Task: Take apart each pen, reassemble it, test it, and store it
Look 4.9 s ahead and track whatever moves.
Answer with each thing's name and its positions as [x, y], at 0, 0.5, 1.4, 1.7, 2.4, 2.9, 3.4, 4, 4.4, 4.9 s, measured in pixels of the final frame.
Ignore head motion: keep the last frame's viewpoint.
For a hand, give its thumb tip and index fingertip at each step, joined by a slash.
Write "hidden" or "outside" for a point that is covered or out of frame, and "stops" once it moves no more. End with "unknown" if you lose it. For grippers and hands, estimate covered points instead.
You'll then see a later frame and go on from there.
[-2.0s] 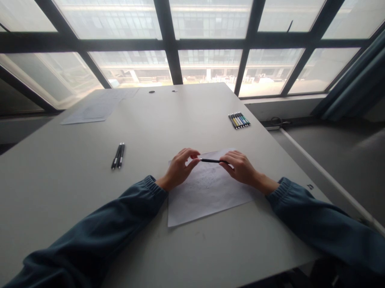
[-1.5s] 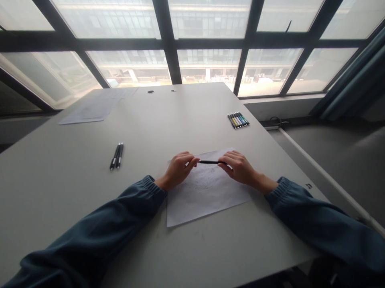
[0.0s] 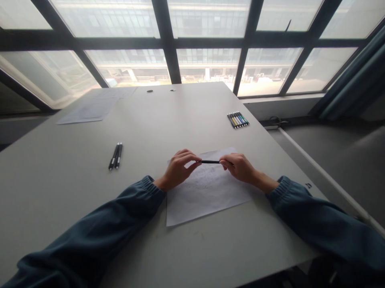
black click pen: [214, 162] [229, 154] [240, 163] [237, 151] [231, 161] [227, 165] [229, 163] [223, 167] [215, 156] [210, 152]
left hand: [202, 163]/[202, 162] [201, 163]/[201, 162] [200, 163]/[204, 160] [200, 166]/[206, 163] [204, 174]/[210, 167] [204, 174]/[210, 167] [204, 174]/[210, 167] [205, 171]/[207, 165] [200, 162]/[199, 161] [195, 155]/[194, 154]
right hand: [221, 162]/[221, 167] [238, 138]/[235, 146] [238, 146]/[233, 142] [246, 137]/[233, 143] [212, 166]/[218, 169] [212, 170]/[219, 172] [214, 168]/[221, 171] [214, 167]/[213, 165] [233, 145]/[220, 153] [228, 148]/[227, 150]

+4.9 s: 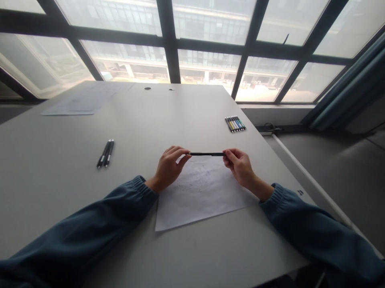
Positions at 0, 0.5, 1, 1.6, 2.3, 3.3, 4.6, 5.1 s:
black click pen: [208, 154] [204, 155] [206, 147] [226, 131] [226, 124] stops
left hand: [191, 156]/[190, 155] [187, 153]/[189, 152] [185, 151]/[178, 138] [183, 152]/[181, 139] [185, 153]/[188, 143] [190, 157]/[195, 152] [192, 158]/[196, 156] [192, 159]/[197, 156]
right hand: [226, 151]/[224, 153] [219, 158]/[219, 158] [223, 154]/[222, 156] [232, 139]/[233, 141] [230, 133]/[230, 134] stops

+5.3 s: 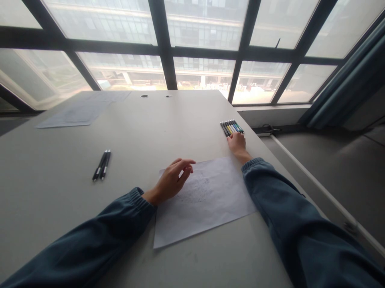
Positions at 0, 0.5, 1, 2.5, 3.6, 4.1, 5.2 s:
black click pen: [99, 166] [99, 166] [99, 166] hidden [208, 165] stops
left hand: [191, 168]/[195, 165] [190, 170]/[195, 168] [192, 173]/[196, 176] unknown
right hand: [228, 138]/[229, 139] [225, 150]/[225, 156] [219, 164]/[219, 168] [220, 160]/[219, 164] [223, 164]/[224, 163] [224, 161]/[225, 159] [225, 160]/[225, 160]

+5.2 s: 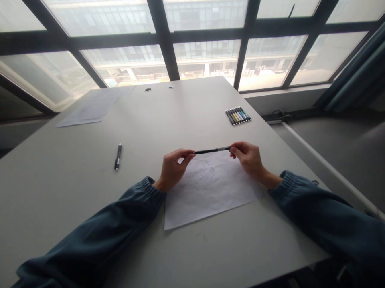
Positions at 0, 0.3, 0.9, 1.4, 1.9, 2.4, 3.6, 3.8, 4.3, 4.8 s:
left hand: [194, 155]/[194, 153] [194, 155]/[194, 153] [194, 155]/[194, 154] [194, 154]/[193, 155] [193, 154]/[194, 156] [193, 154]/[194, 157] [193, 153]/[193, 161] stops

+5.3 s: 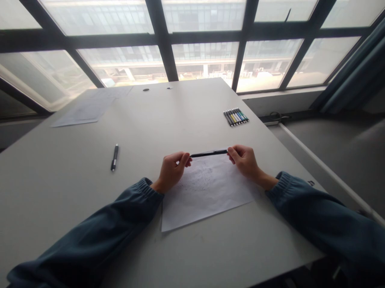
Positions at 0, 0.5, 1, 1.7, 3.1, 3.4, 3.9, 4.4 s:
left hand: [190, 154]/[190, 164] [190, 154]/[191, 165] [190, 154]/[191, 165] [190, 154]/[189, 166] [194, 161]/[196, 158] [193, 161]/[193, 163] [195, 162]/[196, 155] [193, 162]/[198, 155]
right hand: [228, 148]/[228, 157] [228, 147]/[229, 158] [228, 147]/[229, 158] [227, 149]/[226, 150] [224, 154]/[223, 159] stops

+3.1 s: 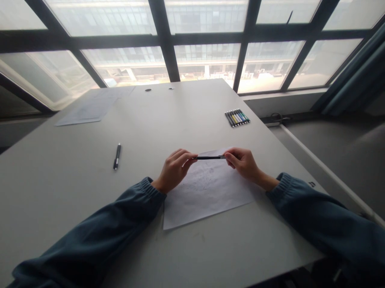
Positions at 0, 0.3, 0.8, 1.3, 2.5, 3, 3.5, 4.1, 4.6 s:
black click pen: [212, 158] [212, 158] [212, 157] [212, 158] [212, 158] [211, 160] [214, 157] [216, 155] [229, 145]
right hand: [226, 154]/[224, 159] [225, 155]/[224, 158] [226, 153]/[225, 157] [226, 155]/[225, 157] [226, 154]/[225, 156] [225, 157]/[224, 157] [227, 153]/[226, 154] [229, 151]/[228, 152] [242, 137]/[241, 139]

